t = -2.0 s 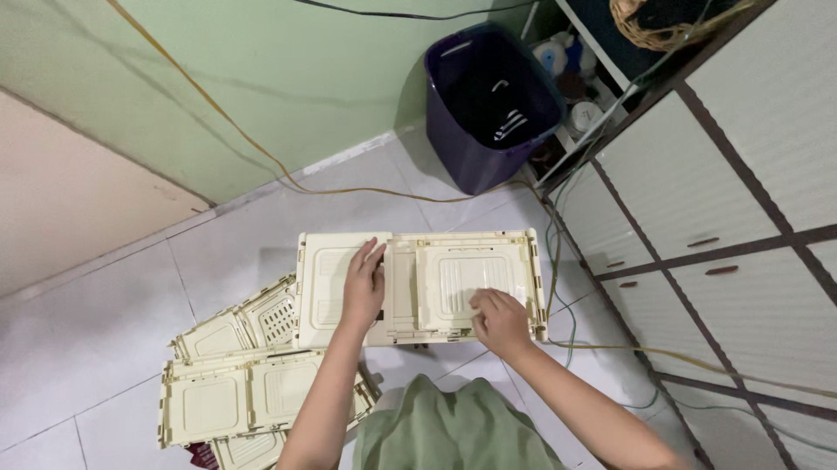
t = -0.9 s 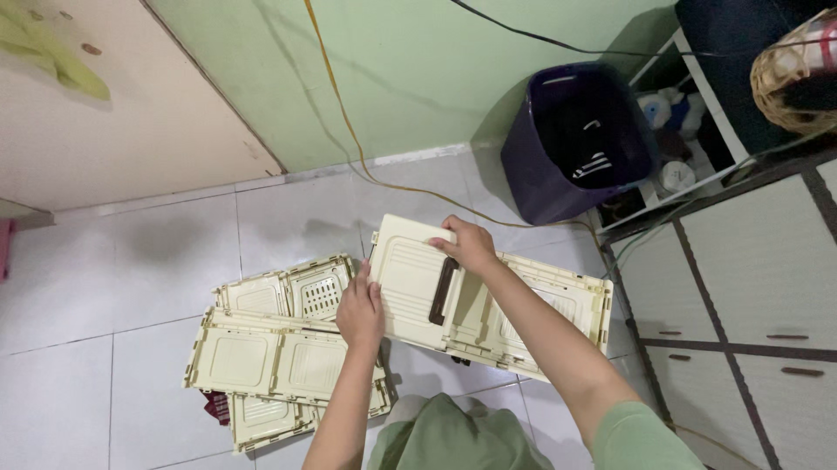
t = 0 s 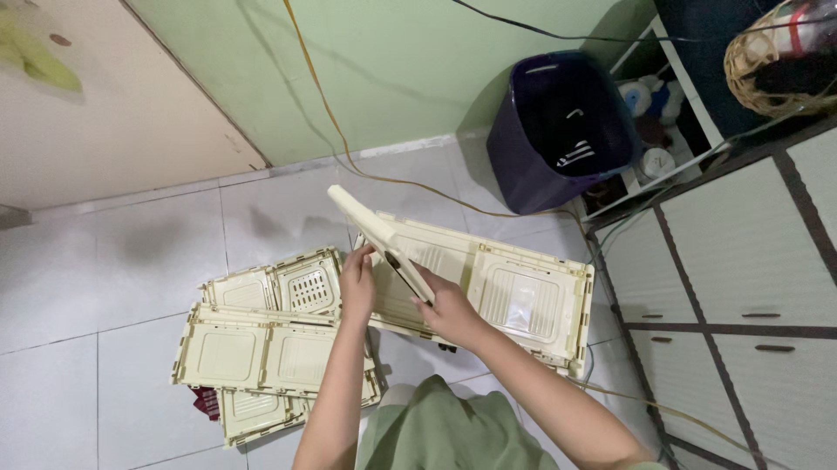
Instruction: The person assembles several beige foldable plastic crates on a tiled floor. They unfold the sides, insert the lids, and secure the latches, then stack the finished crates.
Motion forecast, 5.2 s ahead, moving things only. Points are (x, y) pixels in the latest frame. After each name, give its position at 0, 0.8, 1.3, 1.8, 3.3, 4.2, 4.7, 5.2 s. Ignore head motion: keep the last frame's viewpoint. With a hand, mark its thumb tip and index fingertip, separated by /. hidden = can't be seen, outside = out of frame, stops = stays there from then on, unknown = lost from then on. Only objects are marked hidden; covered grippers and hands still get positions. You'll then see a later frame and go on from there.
beige side panel with brown handle: (383, 245) (415, 276) (415, 278) (420, 274) (422, 271) (428, 275) (420, 276) (417, 273)
folded beige crate: (473, 290) (473, 290) (473, 290) (473, 290) (452, 286) (468, 290) stops
left hand: (362, 255)/(366, 247) (346, 270)/(349, 270) (349, 270)/(349, 270) (326, 268)/(331, 249) (510, 296)/(515, 265) (516, 298)/(521, 267) (492, 292)/(487, 265) (393, 298)/(348, 298)
right hand: (415, 301)/(407, 261) (410, 338)/(400, 295) (405, 335)/(399, 294) (435, 328)/(437, 285) (579, 264)/(579, 259) (588, 265)/(592, 263) (588, 263)/(595, 263) (584, 269)/(592, 268)

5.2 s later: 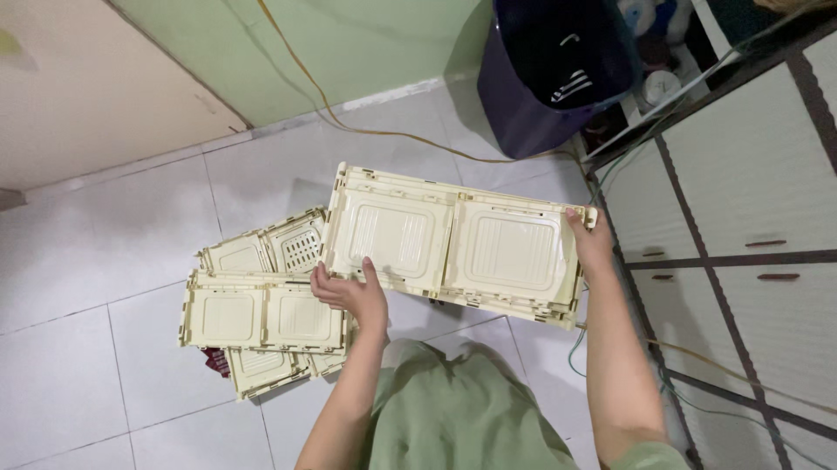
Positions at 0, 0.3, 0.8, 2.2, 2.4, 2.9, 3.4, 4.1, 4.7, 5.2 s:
beige side panel with brown handle: (390, 236) (390, 239) (386, 235) (589, 345) (626, 372) (586, 345) (598, 334) stops
folded beige crate: (455, 245) (456, 247) (455, 249) (617, 393) (650, 419) (604, 384) (616, 376) stops
beige foldable crate with upright sides: hidden hidden hidden (418, 207) (418, 207) (418, 207) (418, 207) (418, 207) (446, 216) (439, 226)
crate panel with transparent brown doors: hidden hidden hidden (437, 280) (437, 280) (437, 280) (437, 280) (437, 280) (439, 288) (435, 303)
left hand: (369, 264)/(323, 269) (379, 269)/(382, 274) (380, 264)/(381, 266) (567, 373)/(537, 337) (606, 395)/(579, 358) (569, 353)/(559, 345) (570, 329)/(570, 337) (484, 302)/(485, 293) (440, 312)/(421, 297) (431, 336)/(409, 320)
right hand: (568, 214)/(578, 212) (569, 212)/(578, 211) (574, 212)/(582, 212) outside outside (703, 438)/(702, 436) (697, 427)/(710, 440) (545, 315)/(564, 298) (501, 312)/(515, 309) (493, 322)/(508, 320)

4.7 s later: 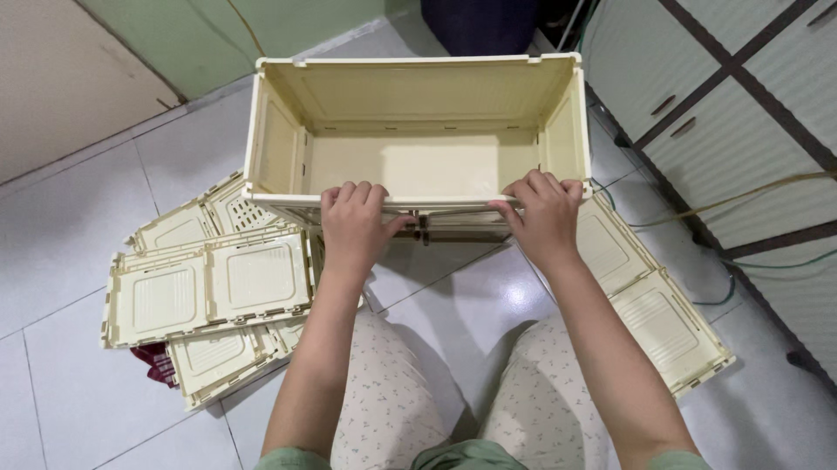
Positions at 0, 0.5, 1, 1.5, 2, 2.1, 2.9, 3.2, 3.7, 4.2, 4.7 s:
beige foldable crate with upright sides: (418, 150) (411, 163) (407, 195) (395, 206) (384, 207) (384, 207) (381, 215) (378, 217) (431, 210) (447, 201) (448, 207)
crate panel with transparent brown doors: (416, 214) (414, 233) (408, 263) (403, 276) (398, 271) (397, 272) (386, 261) (386, 262) (444, 262) (444, 251) (458, 245)
left hand: (411, 218)/(382, 199) (404, 249)/(370, 229) (402, 277)/(370, 261) (531, 289)/(498, 248) (534, 265)/(543, 248) (556, 269)/(559, 244) (544, 208)/(535, 210) (497, 231)/(484, 214) (262, 250)/(260, 258) (264, 248)/(252, 217) (263, 267)/(251, 234)
right hand: (489, 202)/(507, 198) (481, 217)/(500, 214) (483, 255)/(500, 249) (567, 228)/(562, 209) (579, 231)/(570, 194) (576, 232)/(580, 189) (604, 239)/(589, 211) (573, 254)/(591, 227) (348, 275)/(348, 248) (280, 283)/(289, 280) (289, 268)/(296, 248)

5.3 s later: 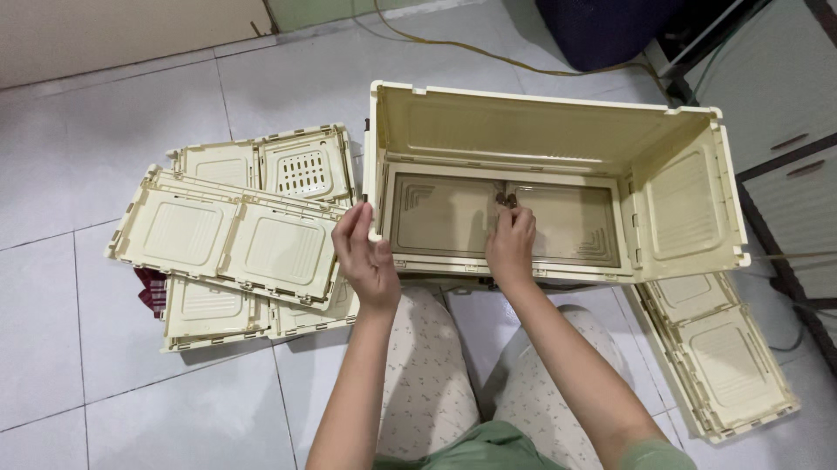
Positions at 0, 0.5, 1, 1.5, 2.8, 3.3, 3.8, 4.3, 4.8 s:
beige foldable crate with upright sides: (530, 193) (528, 200) (532, 198) (533, 197) (517, 200) (517, 209) (517, 219) (517, 232) (510, 227)
crate panel with transparent brown doors: (505, 222) (503, 230) (505, 223) (505, 223) (500, 226) (515, 205) (499, 234) (491, 249) (485, 245)
left hand: (381, 240)/(368, 209) (445, 283)/(447, 273) (460, 276)/(462, 262) (447, 285)/(456, 271) (430, 242)/(438, 244) (493, 276)/(482, 258) (478, 307)/(491, 294) (477, 304)/(485, 295) (460, 291)/(466, 283)
right hand: (493, 232)/(497, 207) (496, 228)/(506, 199) (500, 224)/(517, 214) (473, 259)/(510, 228) (492, 278)/(506, 244) (528, 208)/(528, 187) (514, 188)/(512, 178) (498, 214)/(505, 197) (508, 216)/(513, 201)

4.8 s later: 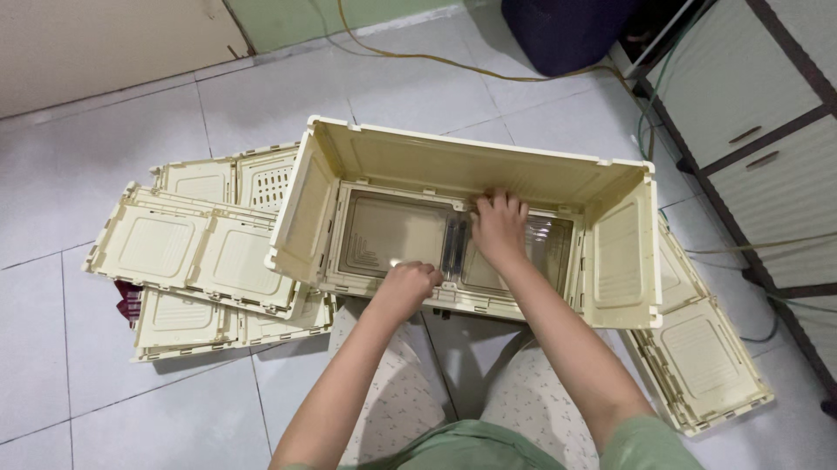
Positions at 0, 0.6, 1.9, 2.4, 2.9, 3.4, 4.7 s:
beige foldable crate with upright sides: (464, 226) (461, 225) (448, 210) (444, 213) (448, 223) (454, 225) (470, 232)
long ribbed beige crate panel: (473, 166) (473, 166) (534, 129) (525, 145) (474, 167) (449, 173) (460, 203)
left hand: (428, 291)/(433, 284) (429, 287)/(436, 282) (629, 159)/(631, 154) (620, 200)/(619, 187) (495, 173)/(498, 168) (373, 166)/(372, 133) (297, 163)/(305, 115)
right hand: (473, 217)/(476, 202) (476, 286)/(480, 254) (635, 164)/(626, 150) (644, 161)/(640, 148) (526, 205)/(528, 169) (484, 164)/(486, 163) (413, 190)/(396, 185)

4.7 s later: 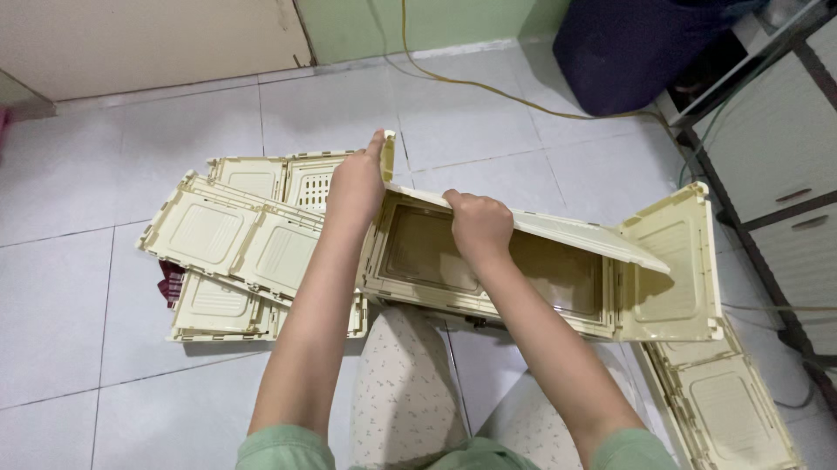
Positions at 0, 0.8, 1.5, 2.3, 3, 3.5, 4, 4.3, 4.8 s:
long ribbed beige crate panel: (523, 228) (504, 261) (497, 246) (510, 243) (512, 237) (506, 267) stops
left hand: (363, 172)/(377, 128) (382, 237)/(382, 237) (402, 234)/(389, 229) (392, 225)/(381, 214) (389, 237)/(375, 215) (387, 269)/(400, 245) (352, 248)/(340, 232) (366, 259)/(336, 227) (422, 298)/(438, 265)
right hand: (467, 211)/(451, 204) (451, 292)/(437, 260) (443, 274)/(452, 237) (536, 202)/(550, 215) (534, 288)/(542, 289) (516, 316)/(518, 317) (488, 295)/(490, 288) (459, 281)/(464, 256) (436, 300)/(458, 257)

